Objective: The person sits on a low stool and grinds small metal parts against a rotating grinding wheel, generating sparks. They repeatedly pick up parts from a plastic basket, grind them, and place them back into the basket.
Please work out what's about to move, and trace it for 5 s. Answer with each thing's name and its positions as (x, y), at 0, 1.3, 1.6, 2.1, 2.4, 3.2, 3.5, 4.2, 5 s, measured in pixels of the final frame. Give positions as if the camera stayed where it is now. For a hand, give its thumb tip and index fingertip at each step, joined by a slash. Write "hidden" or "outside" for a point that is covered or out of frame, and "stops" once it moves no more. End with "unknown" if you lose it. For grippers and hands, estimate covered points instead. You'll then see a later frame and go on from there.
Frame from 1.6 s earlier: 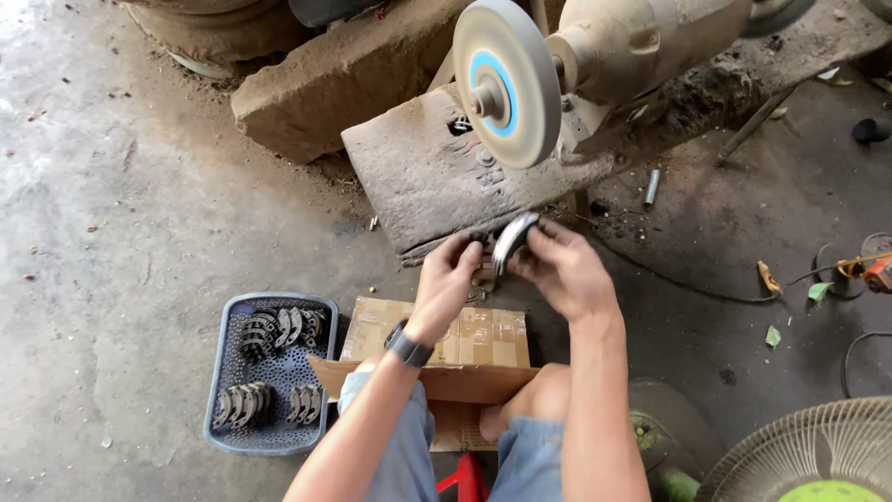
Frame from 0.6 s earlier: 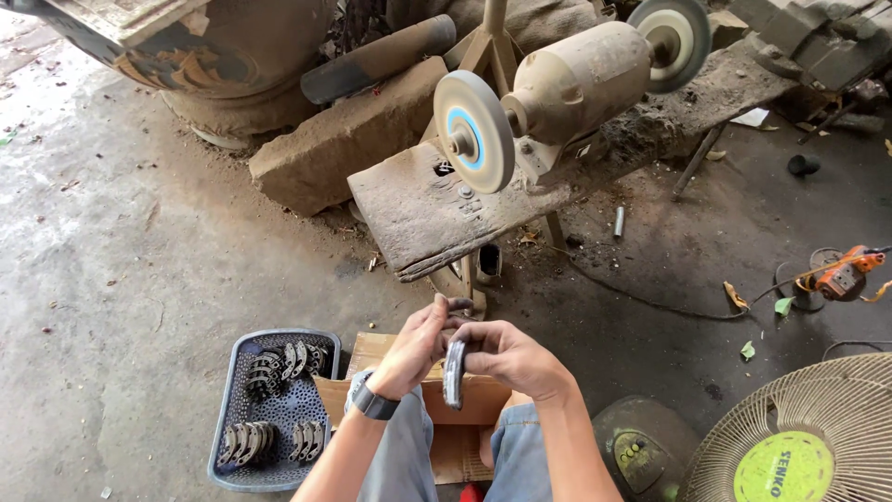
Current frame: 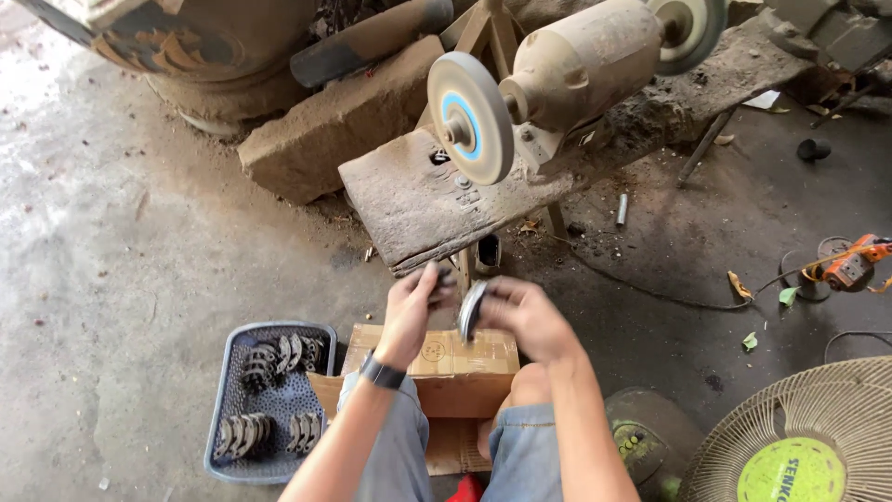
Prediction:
curved metal brake shoe: (471, 310) (455, 214) (462, 210) (455, 211) (457, 217) (467, 212) (451, 210) (464, 216) (470, 214)
left hand: (432, 266)/(452, 273) (450, 223)/(446, 214) (454, 216)/(453, 211) (448, 222)/(445, 218) (449, 222)/(446, 216) (461, 217)/(459, 211) (438, 221)/(436, 214) (458, 215)/(454, 211) (460, 213)/(458, 207)
right hand: (472, 314)/(462, 308) (481, 210)/(478, 205) (485, 209)/(482, 205) (475, 208)/(471, 205) (477, 209)/(472, 206) (491, 207)/(485, 207) (471, 210)/(464, 207) (487, 215)/(482, 210) (490, 214)/(484, 211)

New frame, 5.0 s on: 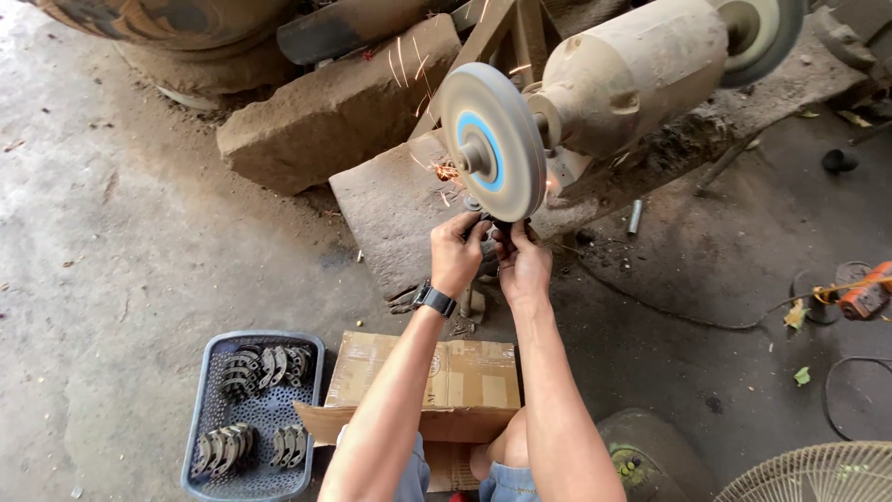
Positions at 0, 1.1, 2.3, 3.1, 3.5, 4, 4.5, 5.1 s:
left hand: (484, 223)/(481, 215) (475, 229)/(473, 219) (490, 226)/(487, 216) (478, 232)/(476, 220) (481, 226)/(478, 214) (464, 233)/(459, 221) (468, 233)/(467, 228) (473, 231)/(471, 220)
right hand: (516, 220)/(510, 215) (510, 223)/(504, 218) (523, 221)/(518, 214) (510, 217)/(506, 209) (514, 217)/(508, 208) (497, 222)/(490, 215) (496, 212)/(491, 208) (503, 212)/(496, 208)

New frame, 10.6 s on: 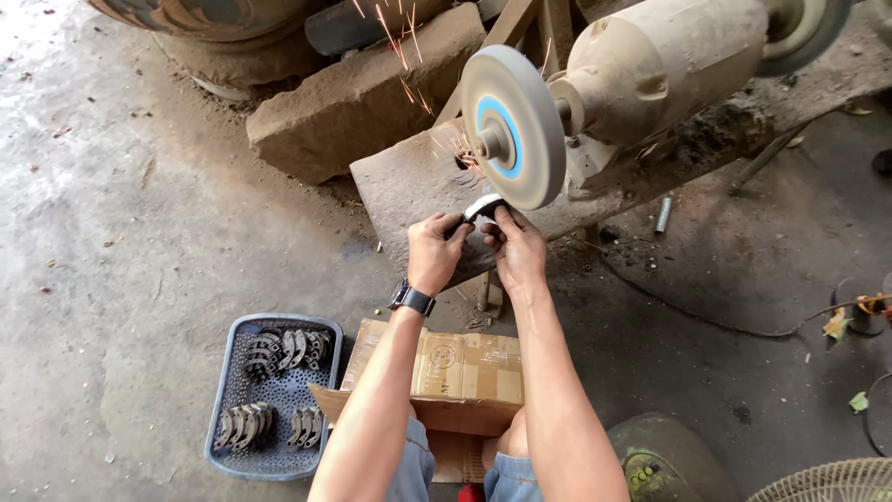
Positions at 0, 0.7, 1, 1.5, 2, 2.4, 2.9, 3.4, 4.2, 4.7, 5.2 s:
curved metal brake shoe: (481, 208) (477, 208) (481, 203) (481, 204) (480, 204) (470, 206) (487, 202) (485, 208) (499, 212) stops
left hand: (469, 227)/(465, 215) (468, 222)/(462, 211) (462, 222)/(457, 211) (467, 226)/(463, 215) (470, 222)/(465, 212) (452, 225)/(449, 213) (471, 222)/(467, 209) (474, 221)/(470, 210) (486, 226)/(478, 214) (496, 224)/(490, 216) (496, 227)/(494, 217)
right hand: (501, 209)/(497, 203) (500, 208)/(496, 204) (498, 207)/(490, 202) (498, 208)/(492, 203) (500, 205)/(496, 202) (488, 210)/(480, 207) (502, 208)/(497, 203) (508, 211)/(504, 204) (525, 215)/(520, 208) (531, 208)/(530, 200) (528, 206)/(525, 200)

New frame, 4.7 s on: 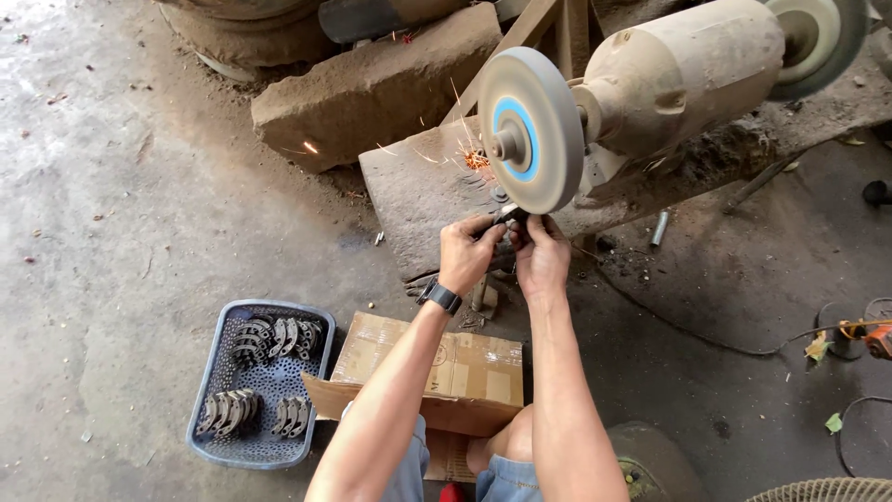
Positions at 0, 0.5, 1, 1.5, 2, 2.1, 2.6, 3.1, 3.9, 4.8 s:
left hand: (502, 228)/(496, 219) (502, 230)/(499, 220) (516, 226)/(514, 218) (481, 231)/(479, 219) (502, 225)/(500, 215) (503, 226)/(501, 216) (505, 224)/(502, 213) (509, 220)/(507, 208) (503, 228)/(499, 217) (489, 217)/(487, 207)
right hand: (536, 213)/(535, 205) (533, 211)/(530, 205) (546, 208)/(542, 202) (517, 219)/(510, 216) (537, 211)/(534, 205) (537, 213)/(532, 206) (540, 208)/(535, 203) (544, 217)/(538, 211) (538, 208)/(534, 204) (522, 217)/(517, 212)

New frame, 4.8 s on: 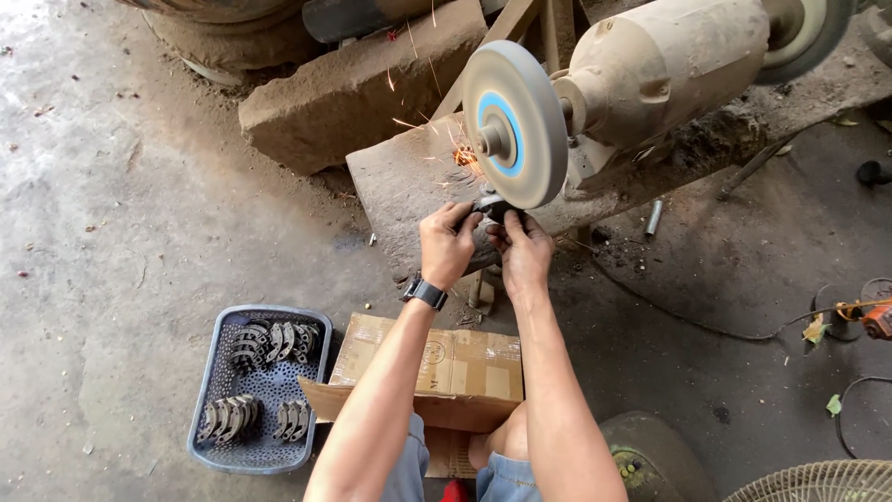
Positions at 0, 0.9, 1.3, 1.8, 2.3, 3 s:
curved metal brake shoe: (491, 208) (472, 205) (497, 211) (476, 205) (488, 209) (475, 205)
left hand: (478, 215)/(475, 205) (451, 215)/(450, 204) (486, 221)/(482, 212) (467, 214)/(464, 207) (470, 222)/(467, 212) (462, 215)/(459, 205)
right hand: (511, 213)/(506, 209) (489, 212)/(481, 207) (519, 212)/(515, 205) (500, 207)/(498, 199) (504, 215)/(498, 208) (496, 210)/(491, 203)

